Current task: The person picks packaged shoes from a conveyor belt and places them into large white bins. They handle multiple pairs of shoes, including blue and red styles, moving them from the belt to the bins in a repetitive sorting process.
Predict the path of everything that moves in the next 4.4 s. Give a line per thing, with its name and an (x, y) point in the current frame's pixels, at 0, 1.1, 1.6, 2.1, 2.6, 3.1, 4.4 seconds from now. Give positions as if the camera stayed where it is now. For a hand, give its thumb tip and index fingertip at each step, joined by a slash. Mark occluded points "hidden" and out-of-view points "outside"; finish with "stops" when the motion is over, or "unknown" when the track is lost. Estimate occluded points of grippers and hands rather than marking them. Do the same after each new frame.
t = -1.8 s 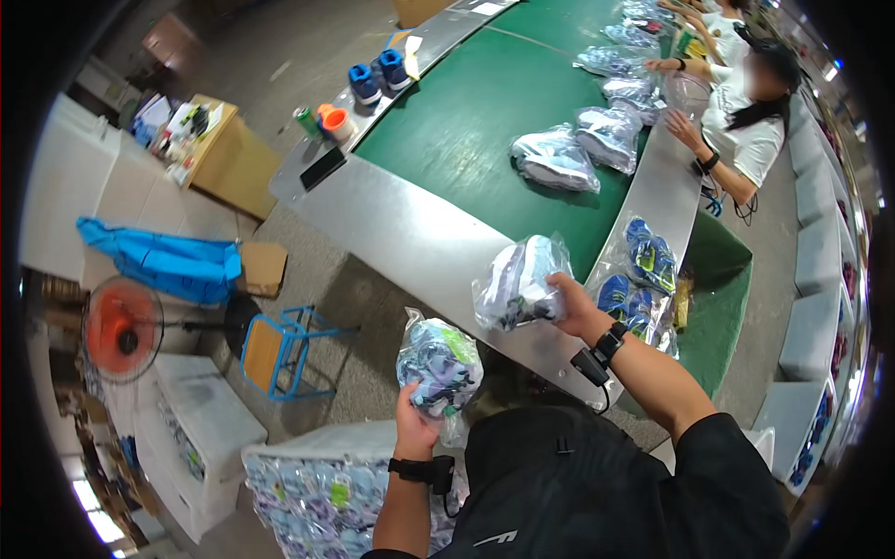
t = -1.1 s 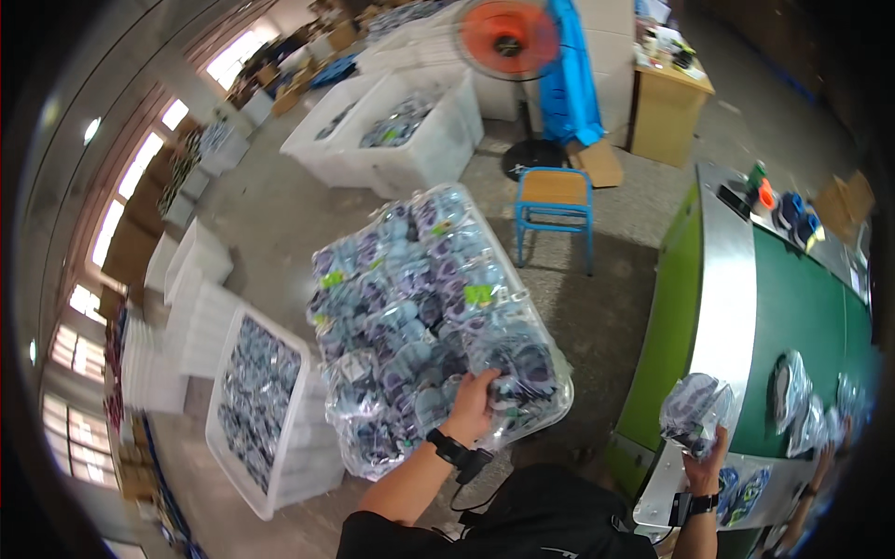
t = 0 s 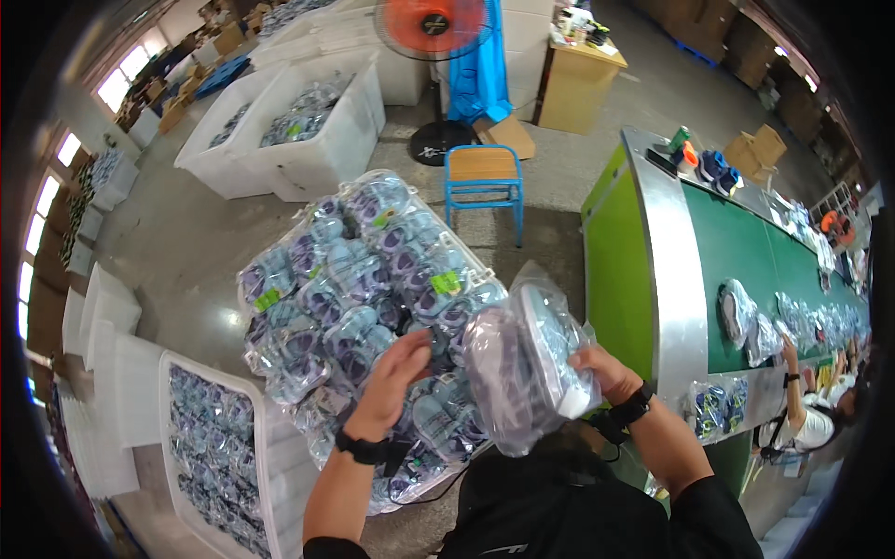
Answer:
bagged light blue and purple shoes: (531, 361) (279, 281) (300, 269) hidden hidden hidden hidden
bagged royal blue and lime shoes: (734, 402) (734, 402) (734, 402) (734, 402) (734, 402) (724, 413) (720, 494)
bagged royal blue and lime shoes: (709, 408) (709, 408) (709, 408) (709, 408) (709, 408) (709, 408) (700, 429)
left hand: (422, 351)/(426, 334) (260, 313)/(256, 290) (296, 311)/(294, 295) (522, 381)/(528, 376) (616, 379)/(611, 377) (677, 385)/(682, 368) (699, 401)/(692, 413)
right hand: (571, 362)/(542, 339) (610, 393)/(611, 391) (620, 418)/(619, 422) (637, 430)/(634, 434) (715, 431)/(715, 441) (707, 435)/(701, 443) (693, 513)/(683, 509)

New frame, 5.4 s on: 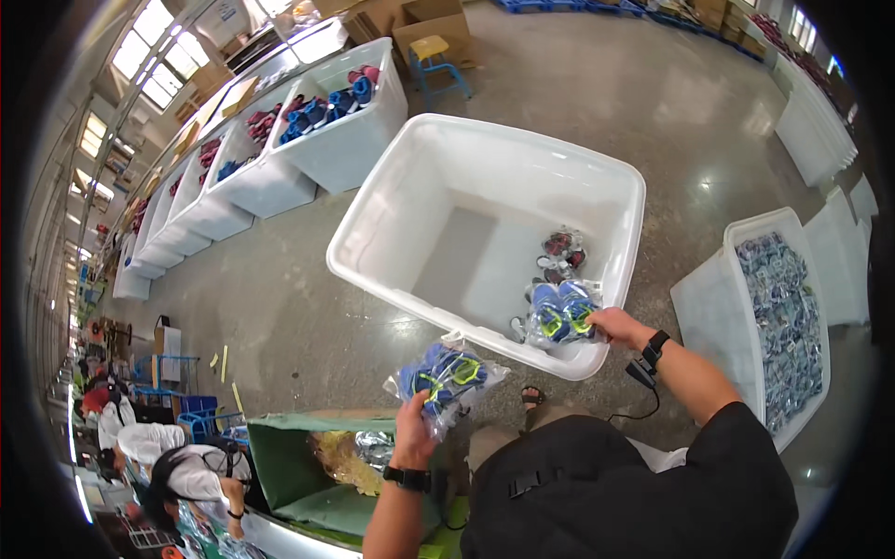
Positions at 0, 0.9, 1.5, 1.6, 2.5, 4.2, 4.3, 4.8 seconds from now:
bagged royal blue and lime shoes: (562, 312) (528, 277) (508, 288) (508, 292) (514, 315) hidden hidden hidden
bagged royal blue and lime shoes: (445, 380) (420, 265) (447, 291) (451, 296) (478, 309) hidden hidden hidden
left hand: (424, 392)/(436, 385) (415, 266)/(406, 259) (438, 291)/(428, 276) (443, 296)/(434, 283) (463, 335)/(466, 329) (518, 543)/(507, 541) (525, 557)/(515, 556) outside
right hand: (584, 317)/(593, 328) (538, 286)/(545, 299) (513, 292)/(530, 299) (514, 296)/(530, 303) (519, 322)/(531, 325) (548, 373)/(544, 374) (525, 391)/(520, 390) (517, 419)/(513, 413)

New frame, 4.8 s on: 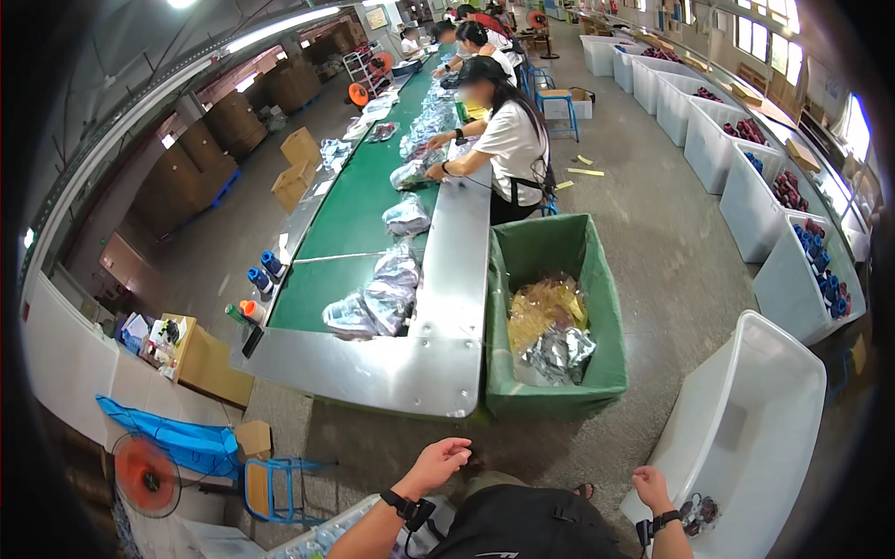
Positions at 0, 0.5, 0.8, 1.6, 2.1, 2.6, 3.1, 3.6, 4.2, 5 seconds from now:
bagged light blue and purple shoes: (352, 316) (352, 316) (352, 316) (352, 310) (338, 307) (315, 344) (319, 338) (317, 340) (323, 363) (306, 475)
bagged light blue and purple shoes: (389, 303) (389, 303) (389, 303) (389, 303) (389, 303) (389, 303) (374, 306) (347, 345) (338, 397) outside
left hand: (467, 455)/(469, 443) (375, 383)/(387, 377) (337, 377)/(347, 372) (295, 330)/(303, 329) (313, 322)/(317, 324) (299, 330)/(306, 336) (307, 341)/(308, 324) (304, 344)/(311, 332) (317, 346)/(326, 357) (317, 448)/(326, 455)
right hand: (634, 479)/(636, 475) (544, 463)/(551, 459) (470, 389)/(478, 386) (361, 326)/(386, 322) (343, 324)/(370, 324) (327, 319)/(333, 305) (379, 314)/(394, 299) (346, 357)/(375, 348) (335, 399)/(355, 401) outside

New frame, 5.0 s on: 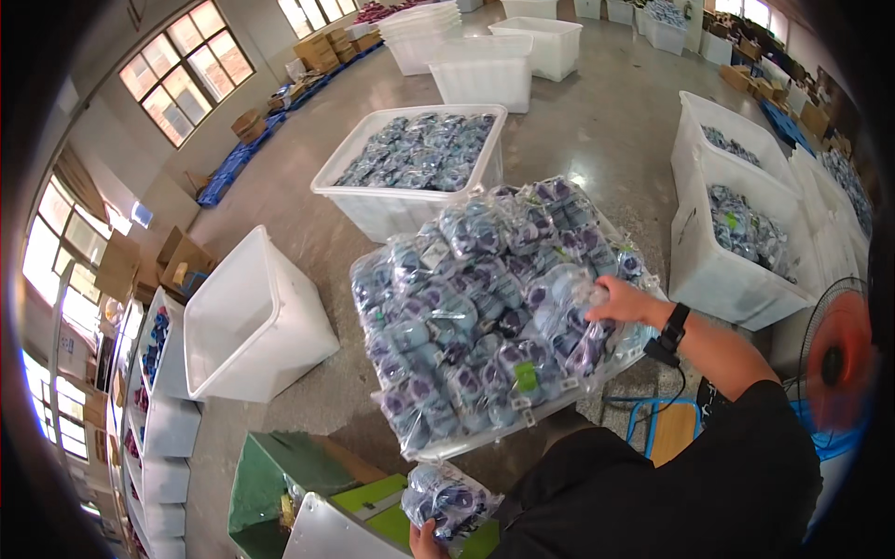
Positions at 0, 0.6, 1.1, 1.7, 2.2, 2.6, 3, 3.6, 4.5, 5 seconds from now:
bagged light blue and purple shoes: (447, 500) (457, 425) (474, 413) (564, 290) (569, 292) (583, 244) (590, 257) hidden hidden hidden
bagged light blue and purple shoes: (573, 314) (578, 189) (552, 202) (554, 191) stops
left hand: (432, 525)/(431, 514) (442, 488)/(435, 468) (439, 474)/(434, 466) (543, 326)/(520, 308) (548, 327)/(539, 326) (444, 428)/(452, 425) (448, 532)/(452, 529) outside outside outside
right hand: (588, 317)/(595, 282) (598, 178)/(600, 172) (574, 202)/(580, 193) (565, 295)/(555, 299) (585, 309)/(573, 298) (602, 240)/(598, 233) (609, 248)/(620, 237) (530, 354)/(521, 339) (594, 437)/(585, 423) (555, 448)/(545, 435)

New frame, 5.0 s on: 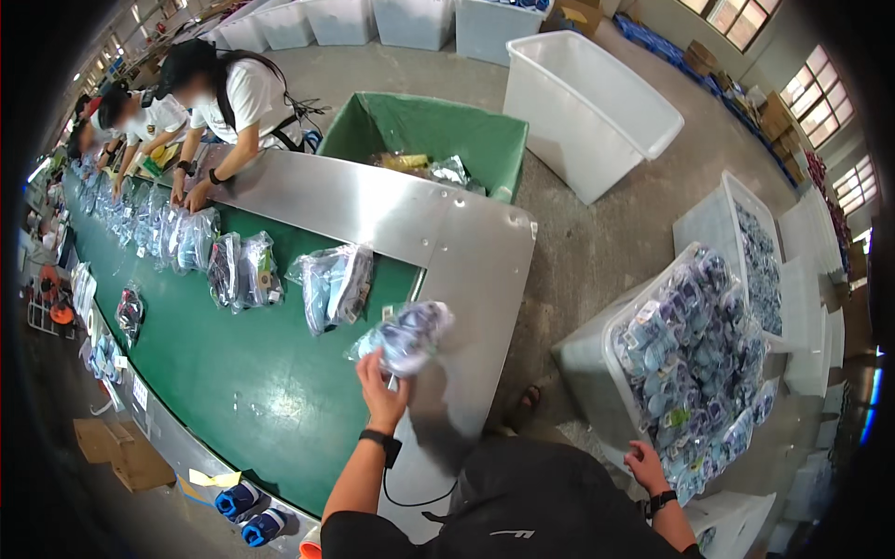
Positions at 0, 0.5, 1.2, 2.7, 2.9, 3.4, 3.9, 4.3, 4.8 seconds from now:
bagged light blue and purple shoes: (406, 337) (431, 353) (431, 353) (464, 367) (506, 370) (644, 395) (736, 425) (749, 412) (743, 403)
bagged light blue and purple shoes: (333, 285) (339, 284) (378, 391) (420, 416) (451, 419) (569, 403) (725, 380) (731, 381) (724, 377)
left hand: (396, 377)/(380, 351) (327, 305)/(300, 300) (366, 422)/(349, 417) (410, 443)/(375, 417) (402, 419)/(409, 412) (520, 377)/(515, 351) (706, 363)/(703, 336) (696, 386)/(691, 376) (574, 356)/(562, 343)
right hand: (627, 458)/(631, 445) (634, 452)/(638, 439) (577, 386)/(572, 372) (492, 372)/(493, 354) (525, 364)/(516, 375) (648, 395)/(637, 394) (727, 437)/(724, 431) (724, 436)/(730, 432) (681, 424)/(681, 415)

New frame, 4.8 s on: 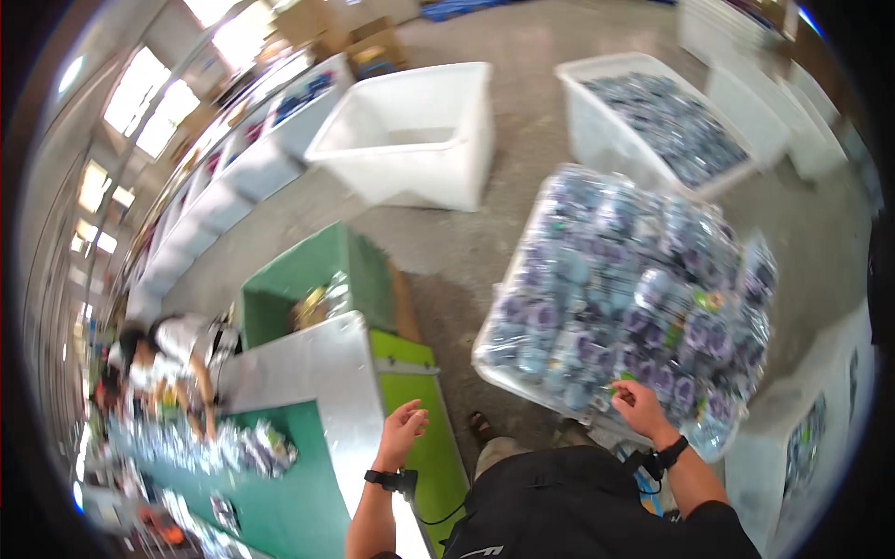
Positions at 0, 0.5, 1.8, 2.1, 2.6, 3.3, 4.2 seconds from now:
bagged black and red shoes: (250, 450) (250, 450) (310, 435) (337, 426) (361, 432) (375, 413) (340, 387)
bagged light blue and purple shoes: (273, 447) (273, 447) (273, 447) (273, 447) (273, 447) (306, 444) (336, 449)
left hand: (421, 413)/(419, 403) (312, 475)/(307, 475) (297, 470)/(300, 454) (305, 459)/(308, 439) (314, 445)/(310, 438) (323, 462)/(313, 461) (329, 470)/(324, 456)
right hand: (616, 402)/(616, 388) (513, 417)/(511, 404) (429, 416)/(428, 400) (363, 412)/(359, 392) (379, 422)/(382, 402) (399, 394)/(404, 385) (401, 393)/(409, 387)

